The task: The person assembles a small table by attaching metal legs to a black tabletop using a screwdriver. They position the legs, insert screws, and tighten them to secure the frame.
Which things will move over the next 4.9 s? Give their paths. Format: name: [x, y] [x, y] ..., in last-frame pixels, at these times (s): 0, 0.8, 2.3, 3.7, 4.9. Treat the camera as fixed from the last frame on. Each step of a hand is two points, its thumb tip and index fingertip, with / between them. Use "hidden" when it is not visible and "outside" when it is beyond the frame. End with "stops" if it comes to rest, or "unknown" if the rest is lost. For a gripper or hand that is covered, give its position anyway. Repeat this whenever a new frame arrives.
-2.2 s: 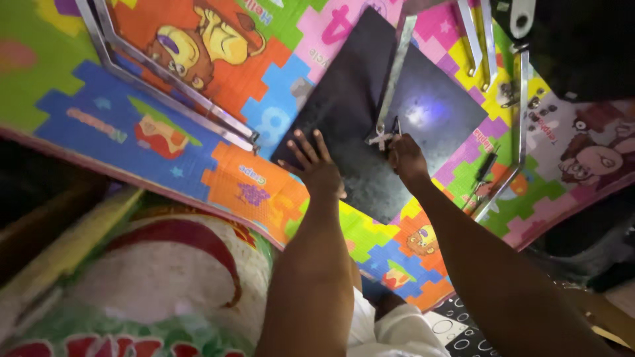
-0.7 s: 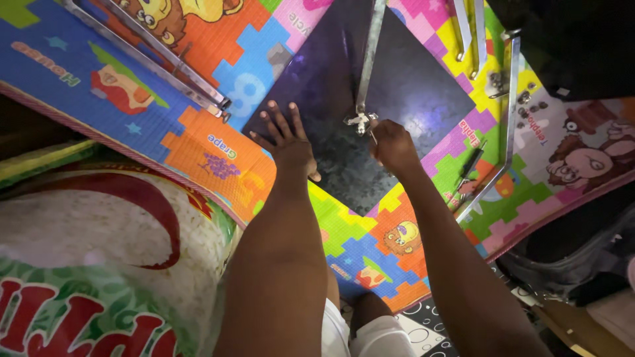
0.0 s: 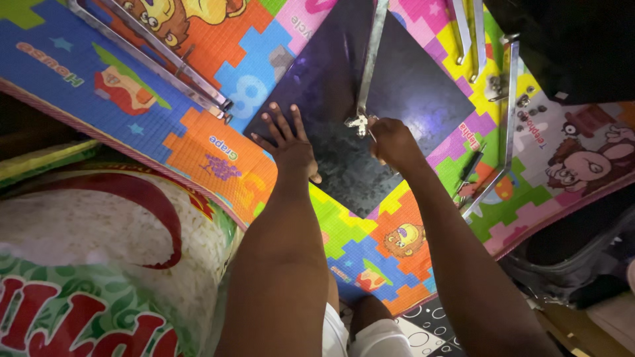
right hand: [371, 120]/[373, 141] [354, 109]/[365, 123] [366, 127]/[361, 111] [390, 132]/[380, 119] [379, 116]/[373, 110]

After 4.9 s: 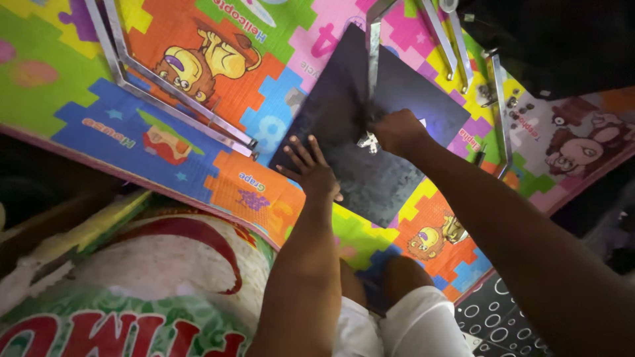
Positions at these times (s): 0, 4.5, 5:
right hand: [382, 137]/[376, 133] [364, 149]/[357, 135] [343, 151]/[343, 136]

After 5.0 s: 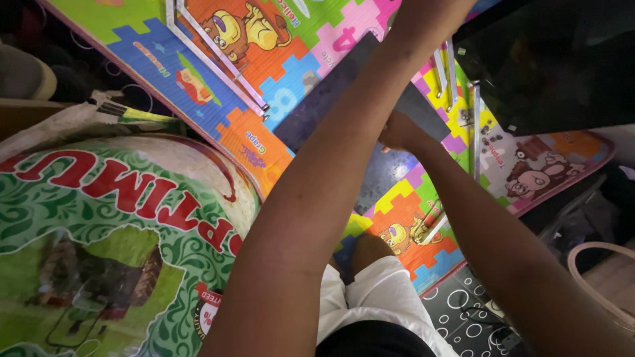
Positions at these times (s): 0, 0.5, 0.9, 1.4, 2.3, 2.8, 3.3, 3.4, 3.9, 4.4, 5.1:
right hand: [370, 126]/[369, 117] [387, 141]/[378, 127] [383, 138]/[378, 129] [392, 139]/[385, 127] [386, 140]/[384, 135] [383, 141]/[383, 125] [384, 141]/[385, 133] [384, 141]/[383, 133] [379, 143]/[374, 131] [395, 129]/[396, 125] [395, 135]/[391, 130]

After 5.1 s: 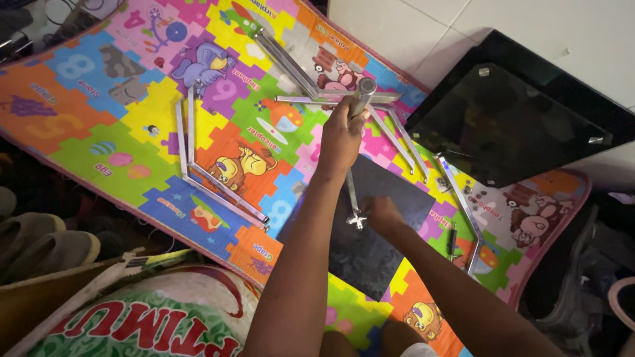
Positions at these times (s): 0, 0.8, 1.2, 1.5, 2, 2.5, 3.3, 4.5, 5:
black square panel with X-shaped bracket: [357, 220] [357, 220] [357, 220] [357, 220] [357, 220] [357, 220] [357, 220] [357, 220] [350, 205]
bent chrome table leg: [356, 109] [357, 121] [357, 132] [360, 131] [367, 149] [393, 166] [479, 223] [480, 226] [471, 239]
small metal wrench: hidden hidden [374, 208] [404, 222] [417, 276] hidden hidden hidden hidden
left hand: [364, 114]/[359, 103] [366, 125]/[359, 114] [365, 134]/[360, 124] [367, 133]/[364, 124] [386, 137]/[381, 132] [407, 156]/[406, 151] [458, 193]/[451, 185] [452, 202]/[452, 188] [411, 239]/[409, 230]
right hand: [369, 211]/[364, 207] [365, 218]/[359, 212] [383, 209]/[378, 205] [416, 207]/[409, 208] [404, 225]/[398, 234] [414, 251]/[410, 260] [457, 310]/[460, 307] [458, 305]/[464, 307] [454, 300]/[465, 298]

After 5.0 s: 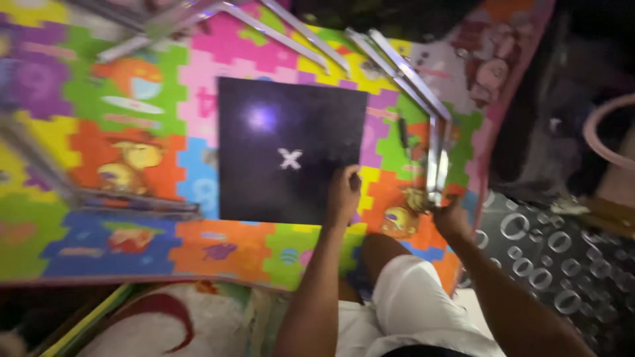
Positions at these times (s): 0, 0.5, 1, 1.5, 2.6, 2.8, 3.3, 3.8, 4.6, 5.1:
black square panel with X-shaped bracket: [290, 156] [294, 154] [288, 158] [298, 161] [305, 119] [307, 115] [331, 103] [321, 104] [326, 102] [322, 123]
left hand: [360, 176]/[356, 166] [246, 205]/[216, 203] [236, 202]/[207, 208] [209, 214]/[197, 222] [171, 137]/[168, 139] [173, 122]/[169, 129] [192, 107]/[188, 115] [196, 104]/[196, 103] [341, 133]/[338, 121] [353, 162]/[368, 141]
right hand: [433, 205]/[445, 197] [356, 198]/[358, 192] [332, 204]/[349, 210] [374, 196]/[386, 212] [432, 125]/[431, 121] [428, 104]/[432, 105] [437, 116]/[427, 108] [448, 94]/[434, 104] [446, 123]/[451, 124] [399, 180]/[404, 175]

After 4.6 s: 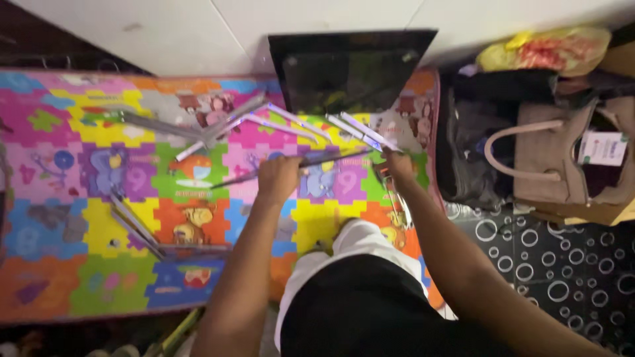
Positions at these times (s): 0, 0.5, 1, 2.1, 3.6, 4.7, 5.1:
black square panel with X-shaped bracket: [303, 166] [305, 170] [301, 170] [301, 181] [264, 248] [252, 251] [248, 250]
smoked glass panel with metal corner mounts: [345, 83] [345, 83] [345, 83] [351, 103] [297, 195] [289, 217] [288, 217]
left hand: [303, 172]/[300, 167] [307, 182]/[313, 171] [295, 174]/[301, 168] [294, 190]/[302, 182] [260, 264]/[264, 254] [247, 255]/[244, 237] [245, 257]/[244, 242]
right hand: [374, 162]/[380, 163] [367, 210]/[371, 207] [390, 140]/[391, 138] [348, 98]/[344, 92] [286, 211]/[274, 203] [270, 237]/[263, 228] [270, 238]/[265, 233]

